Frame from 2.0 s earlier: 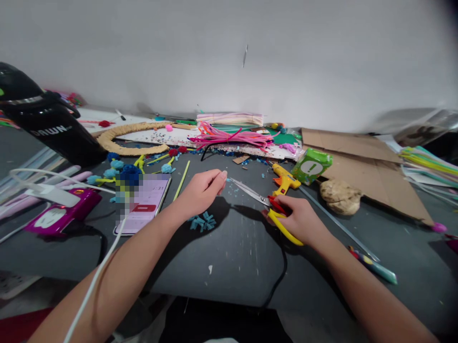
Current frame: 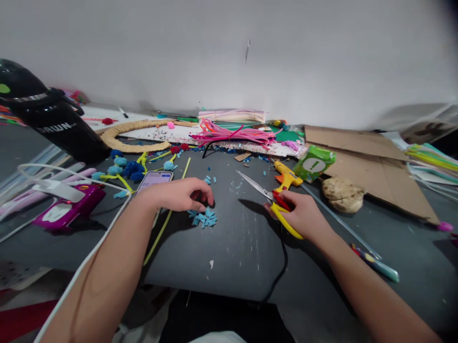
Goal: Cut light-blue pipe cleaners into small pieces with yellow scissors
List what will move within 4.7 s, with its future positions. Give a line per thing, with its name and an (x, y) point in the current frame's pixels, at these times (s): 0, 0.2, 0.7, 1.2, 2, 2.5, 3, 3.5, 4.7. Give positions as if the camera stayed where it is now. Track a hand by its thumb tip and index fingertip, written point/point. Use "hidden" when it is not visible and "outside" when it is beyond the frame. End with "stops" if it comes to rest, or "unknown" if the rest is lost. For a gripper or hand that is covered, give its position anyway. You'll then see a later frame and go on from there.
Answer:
short light-blue pipe cleaner piece: hidden hidden (210, 207) (212, 205) (225, 178) (230, 174) (230, 175) (230, 175) (228, 172)
left hand: (204, 211)/(211, 207) (207, 211)/(210, 210) (209, 209)/(208, 207) (209, 206)/(208, 208) (226, 178)/(222, 181) (229, 175)/(226, 180) (230, 176)/(228, 180) (229, 175)/(226, 180) (226, 173)/(223, 176)

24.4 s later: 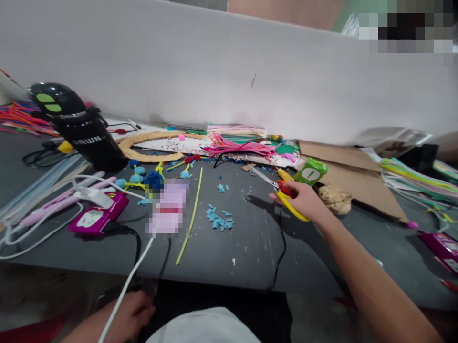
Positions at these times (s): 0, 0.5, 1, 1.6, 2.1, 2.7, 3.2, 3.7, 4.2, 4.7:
yellow and red handled scissors: (278, 187) (271, 183) (272, 183) (274, 184) (273, 188) (275, 187) (281, 190) (274, 201) (271, 203) (271, 203)
left hand: (171, 312)/(165, 325) (227, 184)/(228, 183) (203, 191)/(204, 189) (231, 201)/(232, 203) (230, 212)/(231, 212) (233, 211)/(231, 214) (236, 191)/(234, 188) (236, 192)/(232, 196) (231, 191)/(231, 193) (231, 192)/(231, 193)
right hand: (271, 197)/(288, 197) (267, 195)/(276, 193) (269, 193)/(279, 190) (272, 195)/(282, 194) (271, 198)/(283, 198) (272, 197)/(285, 197) (278, 202)/(293, 200) (275, 211)/(281, 207) (271, 212)/(275, 208) (272, 213)/(275, 208)

